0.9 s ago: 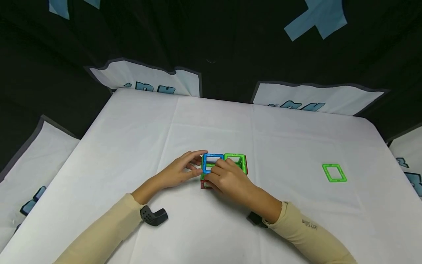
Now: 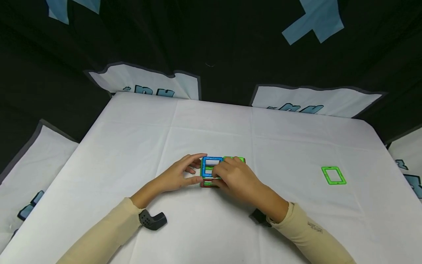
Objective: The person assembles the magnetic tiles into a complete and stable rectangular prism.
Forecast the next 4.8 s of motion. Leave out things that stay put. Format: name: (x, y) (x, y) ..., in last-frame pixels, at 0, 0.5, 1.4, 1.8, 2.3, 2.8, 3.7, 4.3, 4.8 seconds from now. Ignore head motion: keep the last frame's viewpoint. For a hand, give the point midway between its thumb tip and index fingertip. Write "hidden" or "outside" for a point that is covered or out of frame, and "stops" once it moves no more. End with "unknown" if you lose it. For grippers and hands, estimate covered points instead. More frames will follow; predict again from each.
green square magnetic tile: (334, 175) (334, 175) (334, 175) (334, 175) (334, 175) (330, 174) (305, 176) (268, 181) (243, 184)
right hand: (209, 179) (217, 181) (218, 178) (248, 157) (326, 163) (324, 171) (297, 168) (261, 173) (242, 178)

